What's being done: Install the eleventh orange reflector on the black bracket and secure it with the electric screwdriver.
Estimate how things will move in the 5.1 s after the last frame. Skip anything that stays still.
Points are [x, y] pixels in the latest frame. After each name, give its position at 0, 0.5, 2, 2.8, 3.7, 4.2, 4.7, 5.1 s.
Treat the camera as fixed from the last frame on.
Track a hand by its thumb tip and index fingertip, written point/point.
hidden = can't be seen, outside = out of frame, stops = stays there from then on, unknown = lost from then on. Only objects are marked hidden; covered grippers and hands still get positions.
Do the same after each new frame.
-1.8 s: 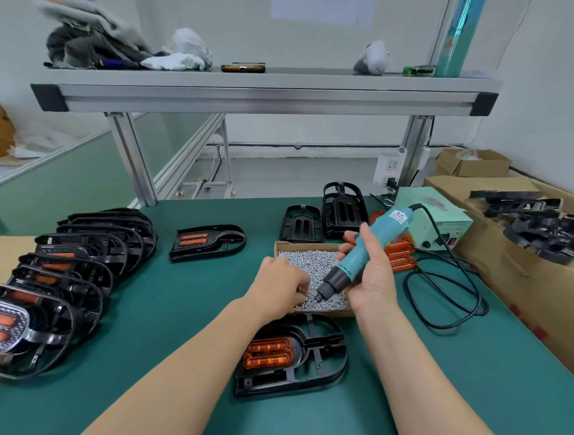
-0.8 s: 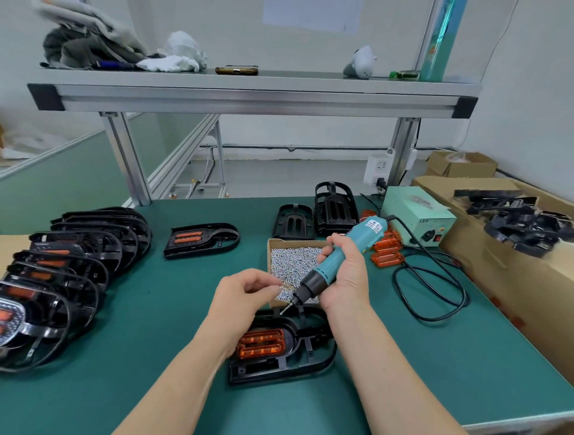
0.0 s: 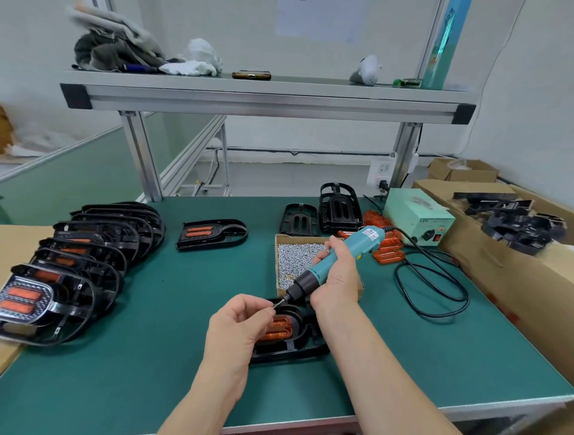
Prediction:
teal electric screwdriver: [335, 262] [331, 262] [336, 266] [343, 269] [350, 244] [334, 241] [315, 239] [315, 237]
left hand: [273, 313]/[272, 310] [263, 309]/[264, 305] [268, 320]/[267, 289] [269, 311]/[260, 285] [284, 333]/[281, 321] stops
right hand: [323, 238]/[328, 244] [319, 241]/[325, 248] [322, 245]/[330, 251] [329, 249]/[334, 254] [324, 235]/[333, 240] [306, 235]/[314, 241] [289, 236]/[297, 241] [288, 241]/[297, 247]

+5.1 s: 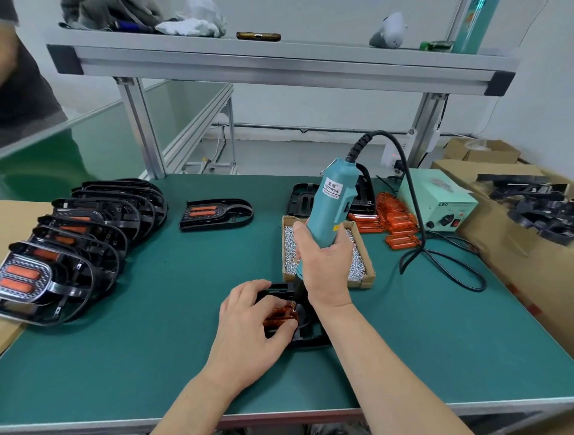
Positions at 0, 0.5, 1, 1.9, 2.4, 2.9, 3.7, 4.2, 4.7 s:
teal electric screwdriver: [326, 221] [334, 220] [355, 238] [363, 235] [358, 236] [353, 234] [349, 238] [352, 241] [348, 244]
small silver screw: hidden hidden hidden hidden hidden [284, 260] [275, 272] [274, 275] [276, 277]
left hand: [290, 321]/[287, 309] [291, 320]/[288, 307] [285, 308]/[287, 301] [298, 250]/[303, 256] [302, 242]/[305, 248] [279, 267]/[286, 258] [269, 275]/[272, 266] [267, 276]/[267, 267] [271, 279]/[273, 271]
right hand: [296, 224]/[305, 231] [300, 215]/[308, 216] [350, 213]/[342, 223] [368, 207]/[357, 221] [363, 209]/[351, 223] [361, 206]/[347, 218] [356, 208]/[341, 221] [359, 210]/[344, 225] [354, 216]/[342, 231]

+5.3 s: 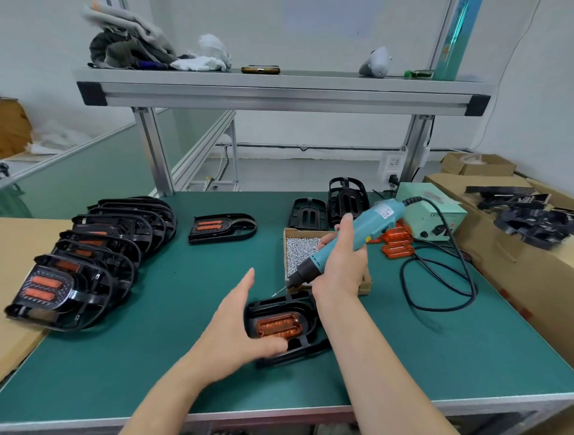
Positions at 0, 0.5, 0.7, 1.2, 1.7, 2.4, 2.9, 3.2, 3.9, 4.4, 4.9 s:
teal electric screwdriver: [346, 241] [314, 233] [306, 235] [288, 232] [279, 233] [280, 232] [359, 241] [344, 247] [331, 255] stops
black bracket with orange reflector: [292, 329] [294, 322] [295, 323] [295, 322] [294, 321] [295, 320] [295, 321] [294, 320] [287, 309] [268, 269] [264, 222]
small silver screw: [274, 295] [265, 313] hidden hidden hidden hidden hidden hidden hidden hidden hidden
left hand: [286, 343]/[257, 269] [280, 360]/[251, 265] [280, 359]/[250, 266] [280, 357]/[248, 265] [280, 354]/[244, 266] [278, 356]/[247, 266] [281, 356]/[248, 268] [280, 356]/[248, 268] [262, 325]/[251, 273] [234, 281]/[236, 260] [206, 251]/[224, 253]
right hand: [345, 215]/[337, 226] [294, 218]/[297, 230] [285, 221]/[290, 233] [265, 223]/[271, 232] [253, 230]/[260, 238] [254, 228]/[260, 233] [365, 219]/[353, 227] [345, 236]/[342, 239] [332, 253]/[331, 253] [332, 264]/[319, 227] [301, 209]/[300, 213]

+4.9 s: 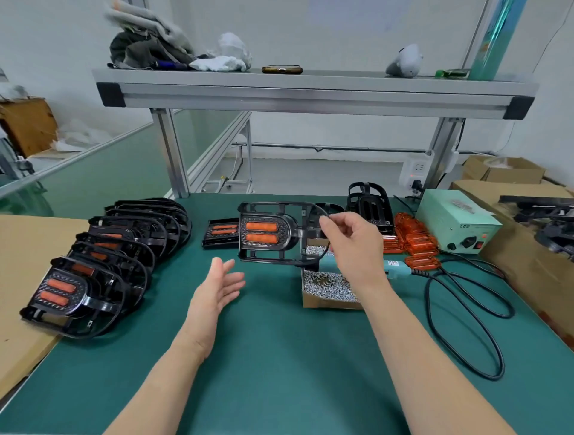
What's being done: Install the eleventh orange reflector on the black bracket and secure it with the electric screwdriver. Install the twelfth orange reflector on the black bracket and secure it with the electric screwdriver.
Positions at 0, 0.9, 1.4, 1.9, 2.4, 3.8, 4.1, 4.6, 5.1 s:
black bracket with orange reflector: [283, 234] [240, 233] [227, 225] stops
empty black bracket: [327, 221] [327, 221] [327, 221] [327, 221] [325, 217] [294, 187] [297, 201] [311, 258] [298, 278]
left hand: [221, 260]/[239, 261] [249, 287]/[256, 292] [247, 284]/[254, 289] [245, 287]/[253, 292] [245, 287]/[253, 291] [246, 286]/[253, 293] [243, 282]/[250, 287] [248, 285]/[268, 289] [266, 311]/[267, 279]
right hand: [321, 218]/[321, 222] [279, 228]/[279, 234] [266, 221]/[266, 228] [282, 213]/[284, 224] [309, 227]/[321, 218] [295, 207]/[304, 190] [297, 228]/[308, 207] [291, 298]/[310, 261] [279, 321]/[295, 275]

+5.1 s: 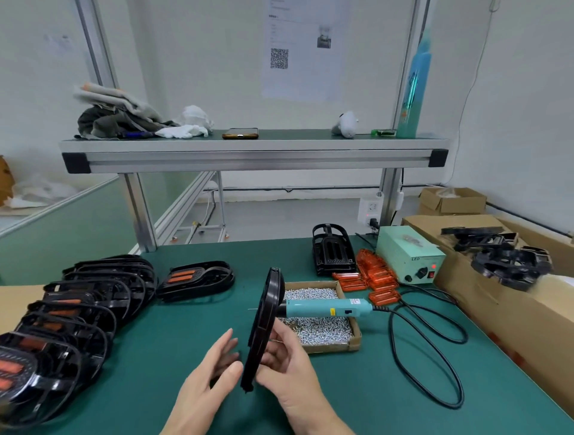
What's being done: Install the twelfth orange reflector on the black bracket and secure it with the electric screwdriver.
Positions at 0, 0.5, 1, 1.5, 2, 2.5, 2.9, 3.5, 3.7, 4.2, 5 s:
empty black bracket: [264, 328] [250, 335] [274, 339] [270, 344] [277, 354] [274, 371] [275, 380] [271, 390] stops
left hand: [235, 367]/[235, 331] [257, 380]/[263, 357] [257, 383]/[262, 350] [237, 378]/[244, 353] [207, 386]/[221, 322] [238, 371]/[233, 352] [229, 372]/[232, 354] [227, 374]/[233, 363] [230, 371]/[232, 352] [228, 364]/[229, 352] [226, 362]/[231, 354]
right hand: [248, 376]/[263, 324] [258, 378]/[262, 331] [257, 372]/[255, 340] [304, 331]/[287, 331] [324, 333]/[316, 322] [317, 342]/[308, 327] [320, 355]/[308, 334] [316, 366]/[301, 341] [318, 363]/[301, 341] [322, 307]/[318, 296] [347, 278]/[338, 269]

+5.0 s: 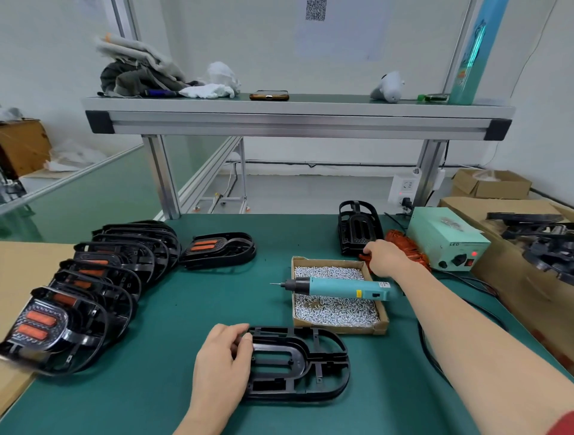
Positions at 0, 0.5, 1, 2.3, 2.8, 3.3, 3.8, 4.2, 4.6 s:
orange reflector: [373, 258] [379, 268] [373, 241] [285, 310] [282, 333] [273, 339] [270, 335] [263, 329] [257, 332]
left hand: [246, 334]/[252, 326] [246, 333]/[252, 325] [249, 336]/[253, 323] [244, 324]/[253, 322] [238, 326]/[252, 337] [260, 339]/[256, 336] [260, 342]/[253, 341] [264, 345]/[254, 339] [259, 344]/[258, 342]
right hand: [374, 259]/[365, 249] [376, 263]/[374, 262] [375, 236]/[375, 241] [276, 285]/[282, 305] [268, 304]/[279, 323] [262, 311]/[263, 330] [265, 308]/[269, 325] [268, 310]/[265, 323] [270, 309]/[272, 307]

